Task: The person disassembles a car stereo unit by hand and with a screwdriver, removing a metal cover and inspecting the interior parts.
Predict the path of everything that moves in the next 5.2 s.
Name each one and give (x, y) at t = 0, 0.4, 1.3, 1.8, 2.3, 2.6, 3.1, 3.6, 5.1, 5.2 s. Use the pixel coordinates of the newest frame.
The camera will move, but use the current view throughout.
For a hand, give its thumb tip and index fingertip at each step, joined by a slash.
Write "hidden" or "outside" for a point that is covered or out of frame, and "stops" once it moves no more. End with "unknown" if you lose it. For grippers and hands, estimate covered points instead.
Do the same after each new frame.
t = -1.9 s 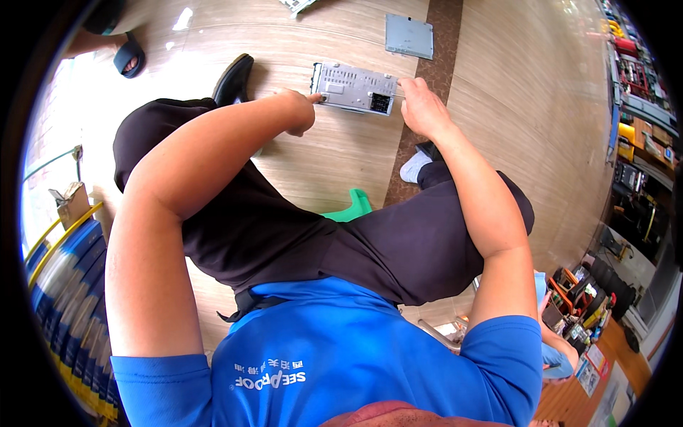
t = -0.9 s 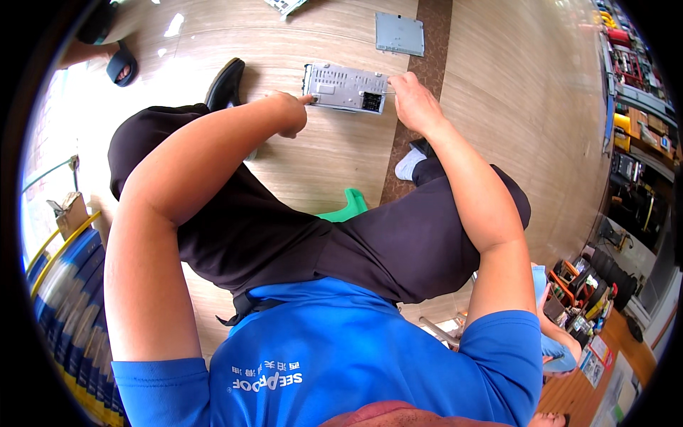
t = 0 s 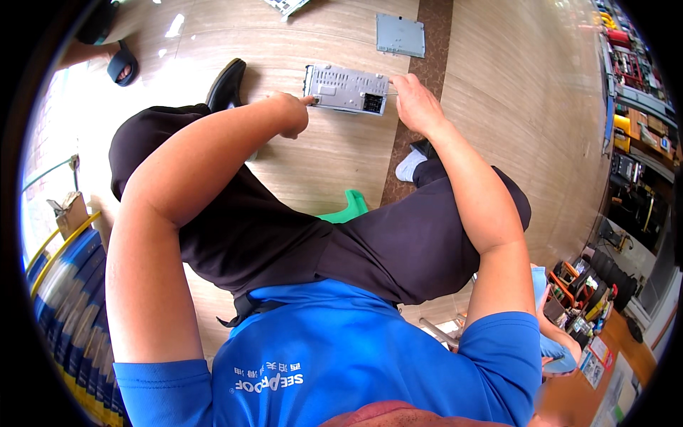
thin metal screwdriver: (394, 95) (392, 94) (390, 95) (416, 89) (439, 84) (447, 68) (416, 57) (405, 40) hidden (435, 9)
left hand: (291, 137)/(296, 122) (291, 136)/(294, 123) (286, 137)/(293, 121) (305, 115)/(318, 91) (297, 30)/outside (348, 37)/(363, 7) (328, 37)/(344, 13) (340, 41)/(357, 19) outside outside/(385, 8)
right hand: (395, 94)/(393, 79) (398, 93)/(395, 85) (398, 93)/(394, 86) (420, 89)/(414, 86) (447, 96)/(447, 91) (446, 81)/(451, 81) (411, 64)/(416, 65) (399, 48)/(401, 48) outside (406, 1)/(404, 3)

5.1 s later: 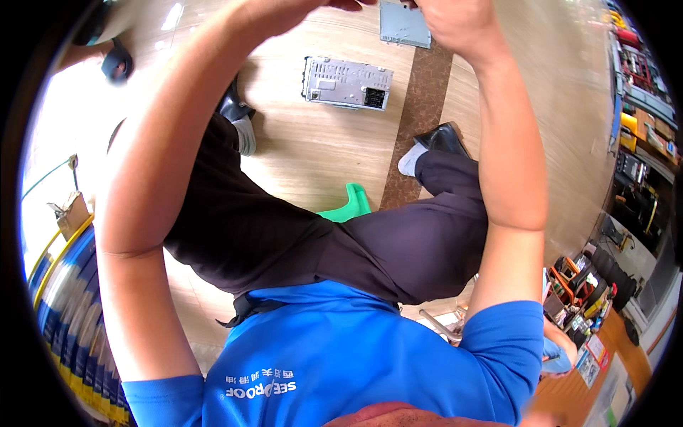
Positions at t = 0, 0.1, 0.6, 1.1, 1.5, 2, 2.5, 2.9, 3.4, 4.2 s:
thin metal screwdriver: hidden (445, 4) (446, 43) (442, 36) (402, 78) (394, 80) (395, 81) (403, 84) (402, 88) (389, 89)
small screw: hidden hidden (405, 48) (418, 39) hidden hidden hidden hidden hidden hidden
left hand: outside outside (407, 33)/(406, 55) (414, 26)/(415, 50) outside/(382, 11) (389, 6)/(379, 19) (381, 9)/(373, 15) (383, 19)/(372, 21) (384, 24)/(372, 27) (381, 25)/(370, 28)
right hand: outside outside (421, 48)/(424, 45) (431, 40)/(435, 38) (399, 88)/(403, 88) (393, 92)/(398, 92) (391, 92)/(396, 91) (391, 91)/(395, 97) (390, 92)/(394, 103) (391, 95)/(392, 89)

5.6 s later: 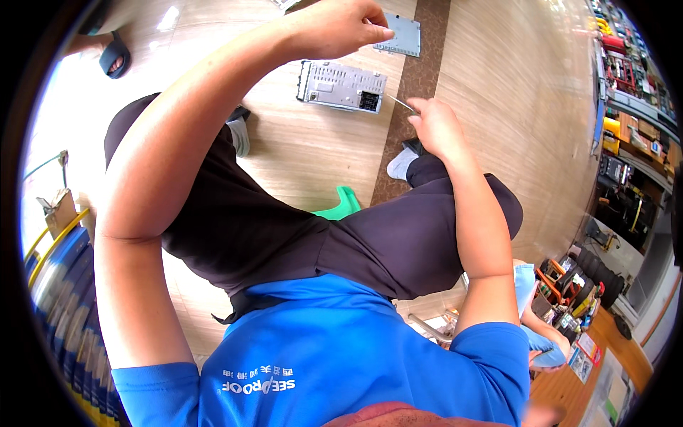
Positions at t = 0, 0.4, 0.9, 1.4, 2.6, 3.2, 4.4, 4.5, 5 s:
thin metal screwdriver: (406, 105) (400, 103) (392, 100) stops
left hand: (387, 32)/(376, 33) (370, 45)/(359, 35) (351, 72)/(350, 50) (347, 75)/(348, 53) (282, 132)/(287, 114) (281, 137)/(288, 119) (285, 136)/(294, 117) stops
right hand: (410, 115)/(412, 102) (406, 103)/(403, 99) (398, 103)/(397, 97) (399, 102)/(394, 97) (395, 101)/(395, 97) (396, 101)/(392, 93) stops

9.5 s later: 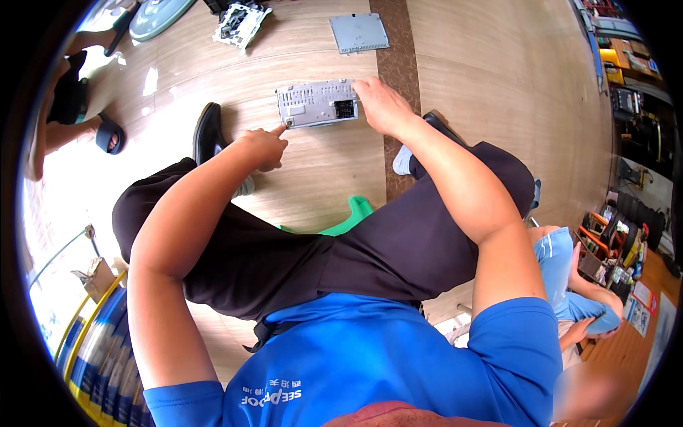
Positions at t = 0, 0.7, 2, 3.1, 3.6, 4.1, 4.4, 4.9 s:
thin metal screwdriver: (360, 101) (360, 100) (362, 101) (383, 79) (413, 87) (379, 43) (374, 37) (370, 37)
right hand: (368, 99)/(362, 91) (369, 101)/(363, 92) (374, 99)/(366, 90) (387, 77)/(390, 76) (416, 99)/(418, 97) (374, 53)/(378, 54) (369, 46)/(372, 46) (364, 47)/(367, 46)

